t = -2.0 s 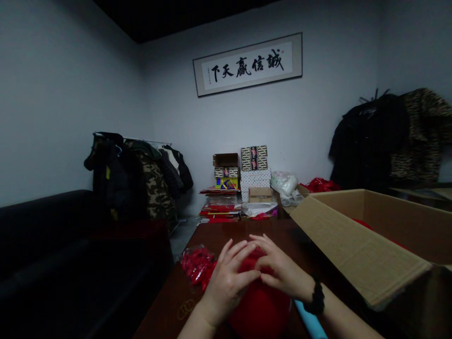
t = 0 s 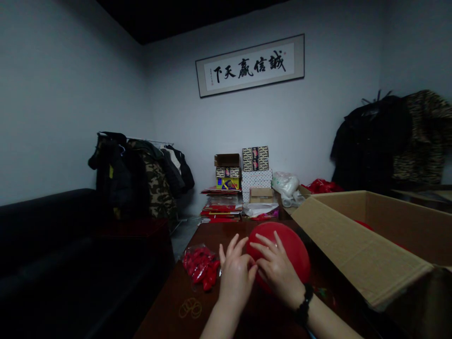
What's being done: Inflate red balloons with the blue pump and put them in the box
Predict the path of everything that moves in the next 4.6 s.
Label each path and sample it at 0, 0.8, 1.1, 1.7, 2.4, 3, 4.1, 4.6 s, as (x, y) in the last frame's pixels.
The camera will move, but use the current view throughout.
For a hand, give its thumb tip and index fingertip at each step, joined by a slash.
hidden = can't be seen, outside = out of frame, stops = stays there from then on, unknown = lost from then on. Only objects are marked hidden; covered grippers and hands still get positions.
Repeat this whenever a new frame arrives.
large red balloon: (281, 254) (280, 255) (279, 252) (260, 296) (260, 298) (261, 293) (255, 271) (261, 269)
left hand: (252, 265)/(255, 269) (252, 267)/(254, 270) (250, 269)/(254, 273) (242, 265)/(245, 267) (248, 268)/(249, 271) (251, 269)/(252, 272) (253, 269)/(254, 270) (255, 268)/(257, 267)
right hand: (258, 261)/(257, 266) (256, 263)/(258, 269) (256, 266)/(255, 271) (254, 266)/(253, 266) (257, 267)/(259, 267) (260, 268)/(261, 268) stops

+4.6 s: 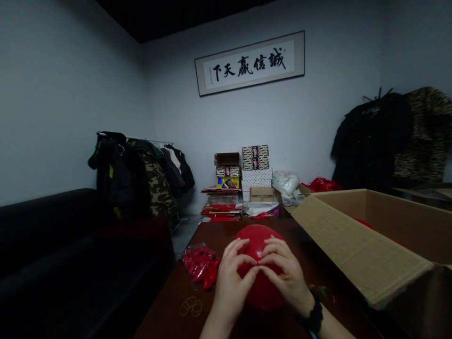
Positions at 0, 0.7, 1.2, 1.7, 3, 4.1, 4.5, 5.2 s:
large red balloon: (260, 268) (274, 272) (302, 274) (381, 171) (437, 214) (417, 221) (422, 222) (396, 224)
left hand: (254, 267)/(257, 267) (263, 259)/(269, 258) (289, 241)/(296, 241) (348, 209)/(352, 211) (394, 223)/(395, 223) (379, 230)/(374, 213) (376, 234)/(371, 215) (333, 256)/(336, 237)
right hand: (262, 267)/(260, 266) (275, 258)/(269, 255) (303, 242)/(295, 238) (367, 210)/(358, 208) (410, 225)/(399, 212) (412, 231)/(415, 210) (411, 233)/(411, 213) (363, 261)/(350, 239)

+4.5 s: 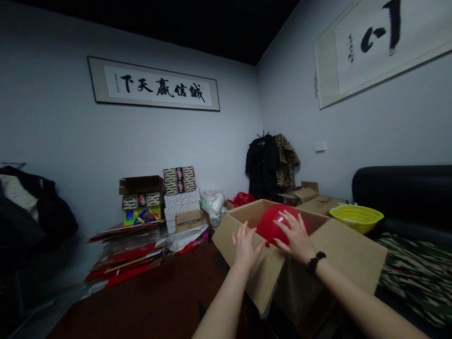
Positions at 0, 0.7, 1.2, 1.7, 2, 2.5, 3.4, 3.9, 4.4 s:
large red balloon: (281, 226) (271, 232) stops
left hand: (261, 245)/(257, 229) (233, 287)/(235, 262) outside outside outside outside outside outside outside
right hand: (277, 238)/(275, 222) (253, 280)/(243, 261) outside outside outside outside outside outside (223, 332)/(221, 338)

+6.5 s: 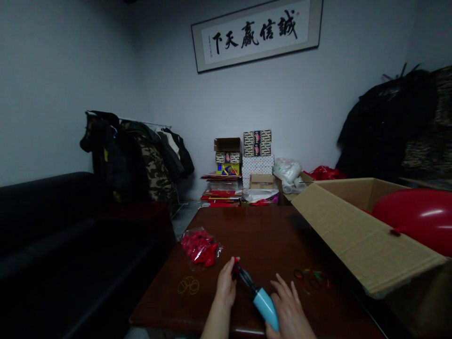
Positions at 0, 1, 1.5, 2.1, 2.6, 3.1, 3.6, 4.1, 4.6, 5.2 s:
small red balloon: (236, 263) (233, 259) (231, 258) (233, 258) (235, 260) (232, 257) (228, 245) (218, 226) (221, 219) (224, 223)
blue hand pump: (265, 306) (264, 305) (258, 310) (262, 310) (262, 314) (262, 311) (255, 298) (257, 309) (260, 297) (251, 278)
left hand: (234, 258)/(238, 259) (240, 258)/(243, 263) (236, 260)/(242, 261) (237, 260)/(242, 268) (240, 265)/(244, 266) (238, 257)/(243, 264) (236, 243)/(237, 251) (224, 228)/(224, 236) (227, 225)/(228, 232) (232, 230)/(233, 238)
right hand: (274, 326)/(269, 303) (269, 322)/(267, 304) (264, 327)/(261, 308) (267, 329)/(264, 312) (265, 327)/(258, 317) (265, 328)/(262, 307) (253, 315)/(259, 297) unknown

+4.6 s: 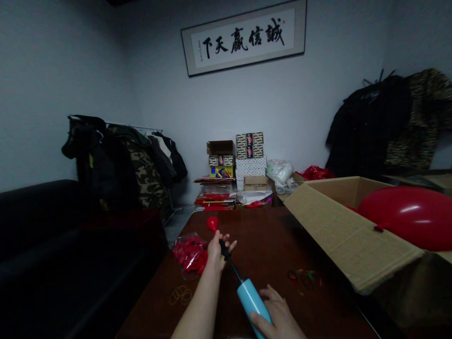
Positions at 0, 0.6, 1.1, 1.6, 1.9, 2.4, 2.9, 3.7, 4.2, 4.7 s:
small red balloon: (213, 224) (216, 228) (205, 225) (218, 223) (220, 222) (212, 214) (212, 215) (225, 221) (209, 216) (207, 217)
blue hand pump: (252, 303) (243, 284) (255, 305) (247, 286) (244, 284) (252, 297) (257, 304) (248, 283) (257, 307) (252, 297)
left hand: (219, 230)/(220, 237) (224, 235)/(225, 243) (214, 230)/(215, 237) (225, 232)/(227, 241) (228, 232)/(230, 243) (221, 221)/(222, 230) (222, 224)/(222, 232) (230, 230)/(232, 240) (216, 223)/(215, 232) (216, 222)/(217, 232)
right hand: (250, 315)/(256, 312) (242, 290)/(250, 285) (253, 324)/(265, 305) (248, 293)/(255, 286) (245, 287)/(249, 282) (251, 307)/(258, 296) unknown

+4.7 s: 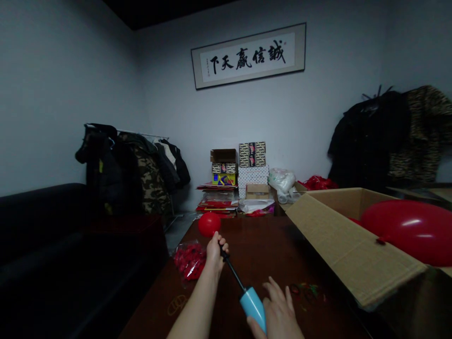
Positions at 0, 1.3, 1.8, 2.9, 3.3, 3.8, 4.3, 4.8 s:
small red balloon: (210, 224) (213, 225) (221, 224) (216, 229) (223, 236) (214, 231) stops
blue hand pump: (254, 309) (257, 318) (245, 288) (254, 309) (247, 297) (262, 326) (260, 316) (242, 290)
left hand: (219, 230)/(219, 239) (222, 231)/(222, 241) (231, 235)/(233, 245) (225, 239)/(226, 246) (233, 245)/(235, 253) (224, 238)/(224, 245) (226, 240)/(227, 247) (228, 241)/(229, 249)
right hand: (251, 315)/(260, 307) (256, 325)/(263, 317) (246, 286)/(249, 284) (254, 315)/(262, 310) (247, 300)/(253, 299) unknown

